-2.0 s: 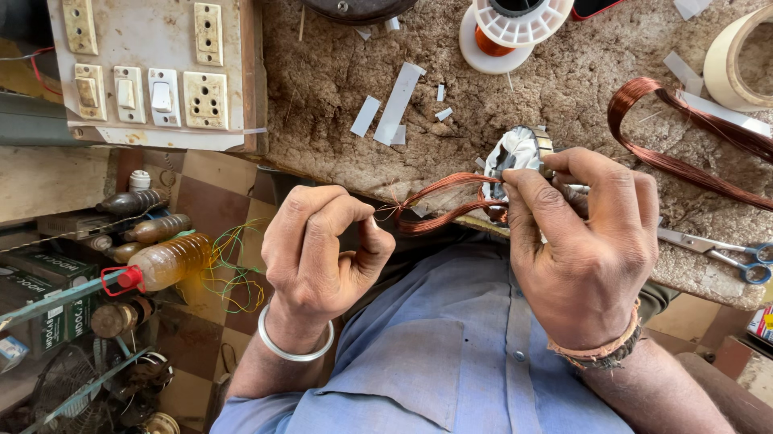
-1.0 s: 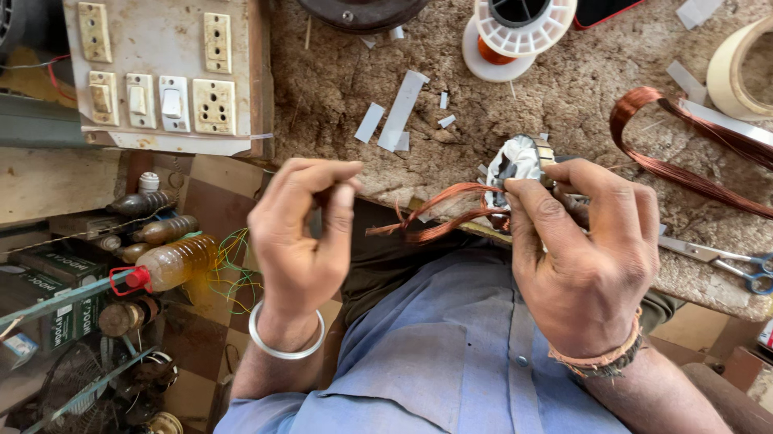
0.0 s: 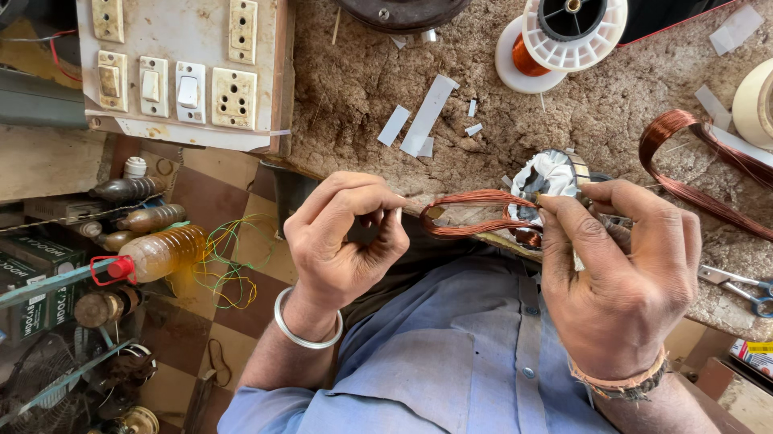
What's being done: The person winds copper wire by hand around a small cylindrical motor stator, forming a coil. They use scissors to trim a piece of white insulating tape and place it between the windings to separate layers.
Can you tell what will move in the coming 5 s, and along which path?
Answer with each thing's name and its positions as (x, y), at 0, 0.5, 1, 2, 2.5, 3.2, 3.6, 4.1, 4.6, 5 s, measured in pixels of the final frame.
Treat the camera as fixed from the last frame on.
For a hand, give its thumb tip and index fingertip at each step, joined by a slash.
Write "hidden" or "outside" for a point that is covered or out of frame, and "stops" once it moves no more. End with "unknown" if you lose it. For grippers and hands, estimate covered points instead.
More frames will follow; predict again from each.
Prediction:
motor stator with white insulation: (550, 189) (554, 188) (557, 186) (555, 188) (553, 187) (555, 187) (554, 186) (557, 184) (567, 184) (566, 184)
copper wire coil: (473, 213) (479, 219) (484, 219) (482, 220) (484, 219) (487, 222) (483, 219) (490, 217) (497, 218) (492, 210)
left hand: (399, 202)/(392, 196) (295, 164)/(288, 162) (381, 168)/(387, 153) (389, 221)/(381, 205) (420, 222)/(415, 214) (412, 238)/(414, 249) (340, 228)/(363, 245) (454, 210)/(438, 137) (464, 255)/(465, 185) (541, 261)/(529, 200)
right hand: (545, 211)/(554, 203) (551, 209)/(558, 200) (552, 208)/(559, 199) (549, 207)/(557, 198) (547, 207)/(558, 199) (548, 210)/(558, 199) (549, 207)/(557, 198) (554, 207)/(561, 189) stops

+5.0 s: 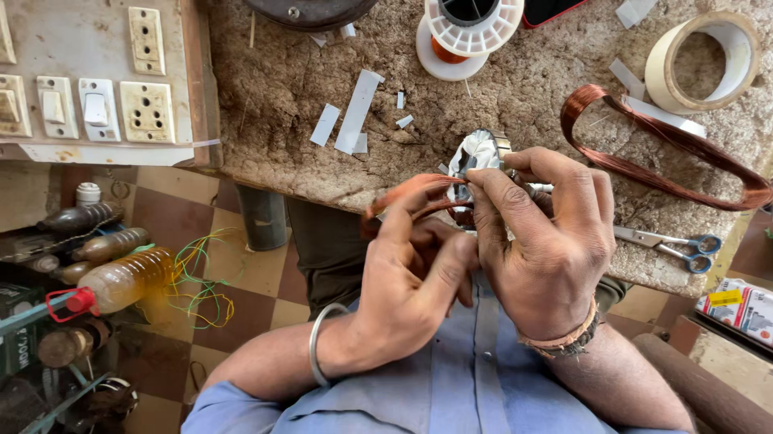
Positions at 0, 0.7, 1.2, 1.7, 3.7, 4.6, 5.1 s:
motor stator with white insulation: (479, 166) (481, 171) (488, 172) (488, 167) (476, 134) (497, 151) (501, 161)
copper wire coil: (413, 199) (418, 219) (413, 191) (416, 179) hidden (480, 187) (473, 172)
left hand: (463, 244)/(449, 186) (468, 210)/(467, 200) (460, 193)/(457, 185) (469, 187)/(466, 184) (477, 182)/(487, 158) (482, 213)/(486, 187) (464, 205)/(492, 189)
right hand: (473, 189)/(478, 170) (484, 199)/(512, 153) (484, 223)/(528, 178) (488, 213)/(521, 170) unknown

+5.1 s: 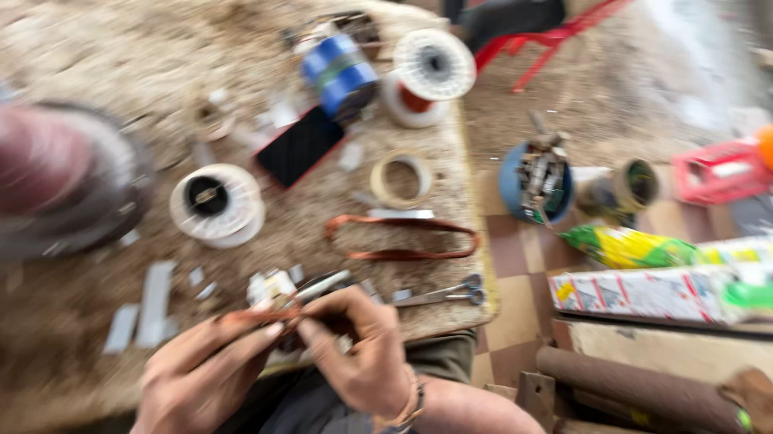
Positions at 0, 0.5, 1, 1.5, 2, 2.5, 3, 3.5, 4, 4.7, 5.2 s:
motor stator with white insulation: (277, 301) (282, 298) (272, 304) (274, 299) (277, 302) (279, 301) (282, 301) (286, 305) (289, 303) (297, 305) (300, 307)
copper wire coil: (256, 319) (264, 319) (280, 289) (288, 294) (290, 295) (292, 302) (298, 293) (298, 293) (299, 296) (305, 296) (309, 289)
left hand: (266, 345)/(275, 327) (273, 344)/(281, 322) (274, 339)/(272, 320) (284, 360)/(279, 328) (286, 340)/(280, 328) (290, 352)/(285, 324) (284, 334)/(283, 325) (271, 357)/(267, 335) (262, 359)/(269, 324) (283, 344)/(277, 323) (264, 340)/(270, 333)
right hand: (307, 325)/(310, 313) (304, 349)/(295, 342) (311, 328)/(298, 310) (309, 330)/(304, 314) (309, 331)/(302, 315) (310, 330)/(302, 315) (315, 316)/(309, 308) (311, 330)/(305, 320) (313, 330)/(309, 321) (322, 329)/(318, 314) (327, 330)/(323, 311)

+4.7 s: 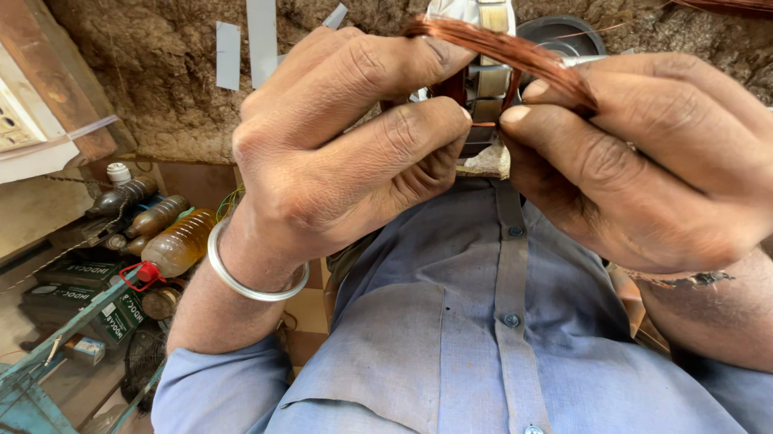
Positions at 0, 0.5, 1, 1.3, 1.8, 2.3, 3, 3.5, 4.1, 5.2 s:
motor stator with white insulation: (486, 75) (487, 81) (485, 78) (486, 78) (488, 81) (489, 82) (490, 88) (492, 67) (490, 63) (460, 46)
copper wire coil: (510, 54) (520, 38) (512, 23) (514, 24) (513, 42) (514, 47) (490, 39) (495, 37) (492, 42) (405, 64)
left hand: (444, 152)/(443, 111) (410, 133)/(424, 124) (453, 120)/(448, 114) (455, 121)/(455, 104) (441, 126)/(454, 103) (445, 127)/(453, 102) (444, 137)/(454, 119) (456, 117)/(458, 118) (478, 130)/(467, 122) (531, 123)/(630, 51)
right hand: (516, 133)/(526, 105) (523, 136)/(534, 98) (528, 137)/(538, 103) (538, 121)/(541, 104) (527, 113)/(513, 99) (527, 108)/(505, 101) (567, 130)/(520, 126) (551, 123)/(602, 43) (537, 88)/(555, 65) (526, 84)/(554, 83)

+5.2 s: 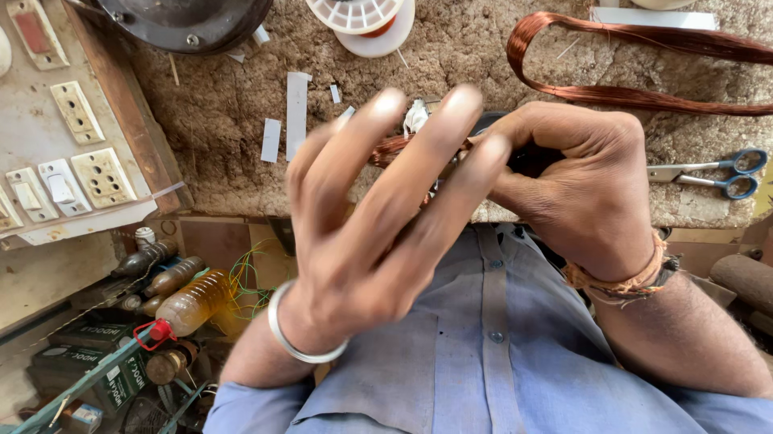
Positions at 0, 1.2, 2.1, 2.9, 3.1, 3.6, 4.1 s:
motor stator with white insulation: (425, 139) (444, 163) (443, 168) (443, 171) (442, 170) (440, 169) (438, 163)
copper wire coil: (393, 149) (422, 151) (417, 162) (424, 165) (409, 172) stops
left hand: (452, 181)/(473, 151) (425, 136)/(415, 140) (441, 147)/(436, 138) (432, 165)/(422, 166) (434, 169)/(425, 151) (432, 167)/(419, 159) (425, 159)/(413, 154)
right hand: (467, 159)/(485, 158) (477, 156)/(474, 136) (474, 157)/(473, 141) (467, 159)/(476, 147) (459, 161)/(470, 148) (464, 158)/(474, 146) (458, 168)/(466, 148)

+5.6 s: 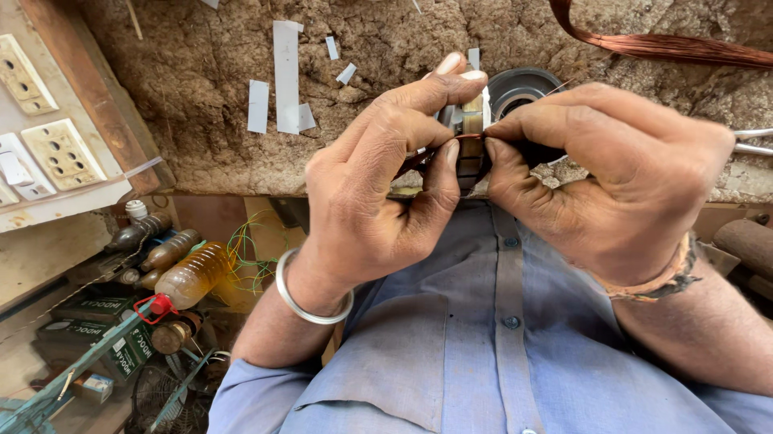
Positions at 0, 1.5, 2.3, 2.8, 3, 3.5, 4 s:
motor stator with white insulation: (471, 135) (469, 131) (461, 112) (479, 122) (476, 125) stops
copper wire coil: (432, 152) (442, 146) (420, 156) (434, 155) (420, 162) (426, 166) (422, 173)
left hand: (455, 135)/(445, 135) (448, 129)/(443, 128) (434, 131)/(425, 130) (461, 133)/(451, 118) (463, 125)/(456, 125) (461, 124)/(442, 141) (457, 131)/(438, 151)
right hand: (491, 141)/(516, 121) (477, 156)/(509, 136) (484, 129)/(501, 119) (497, 140)/(516, 108) (499, 144)/(514, 108) (497, 133)/(514, 114) (500, 129)/(503, 115)

